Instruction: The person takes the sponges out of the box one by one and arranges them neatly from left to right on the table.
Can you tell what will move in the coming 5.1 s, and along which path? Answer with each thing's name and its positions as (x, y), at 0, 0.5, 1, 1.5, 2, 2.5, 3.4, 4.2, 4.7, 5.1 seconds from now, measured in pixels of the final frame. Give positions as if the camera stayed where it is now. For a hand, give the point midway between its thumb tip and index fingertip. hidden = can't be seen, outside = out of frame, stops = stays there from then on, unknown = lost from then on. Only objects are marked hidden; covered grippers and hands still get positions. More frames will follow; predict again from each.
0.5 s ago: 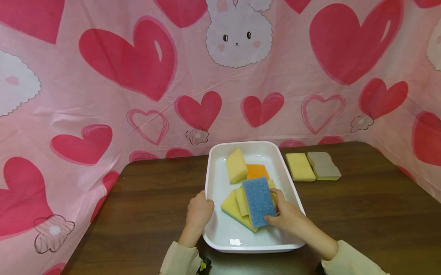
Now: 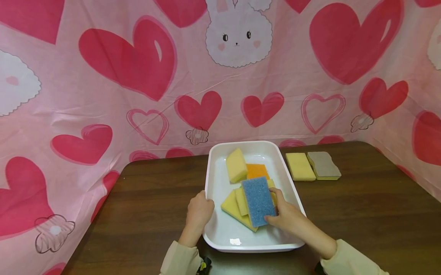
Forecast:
blue-topped sponge: (258, 202) (258, 202) (258, 200) (258, 200) (258, 199) (259, 197) (269, 185) (289, 167) (302, 159) (318, 149)
right hand: (268, 207) (268, 208) (268, 209) (269, 209) (273, 212) (274, 211) (286, 198) (308, 179) (319, 170) (334, 161)

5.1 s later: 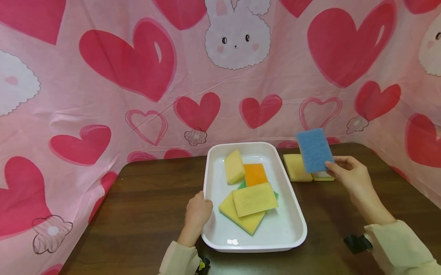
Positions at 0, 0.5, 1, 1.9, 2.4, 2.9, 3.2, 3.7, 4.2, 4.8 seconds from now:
blue-topped sponge: (315, 150) (327, 147) (336, 149) (345, 155) (345, 157) (344, 159) (344, 160) (343, 161) stops
right hand: (330, 161) (341, 157) (351, 157) (361, 164) unknown

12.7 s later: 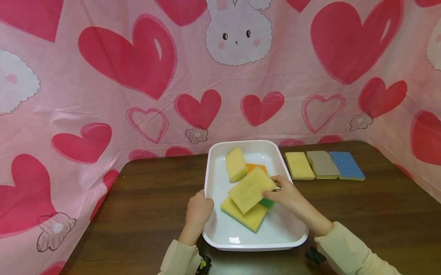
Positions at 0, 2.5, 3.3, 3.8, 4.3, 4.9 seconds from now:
yellow sponge: (252, 190) (311, 179) (318, 188) (316, 191) (314, 194) (313, 195)
right hand: (266, 189) (323, 165) (331, 176) (329, 180) (325, 181) (323, 184)

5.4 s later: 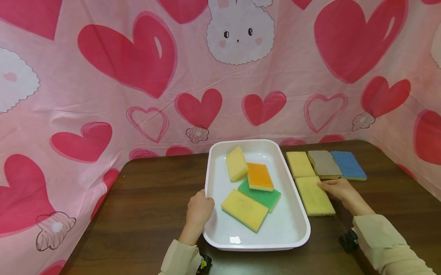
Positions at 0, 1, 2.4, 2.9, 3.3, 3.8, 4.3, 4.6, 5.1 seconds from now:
right hand: (323, 186) (322, 187) (323, 186) (326, 180) (324, 169) (298, 168) (275, 183) (267, 193) (260, 206)

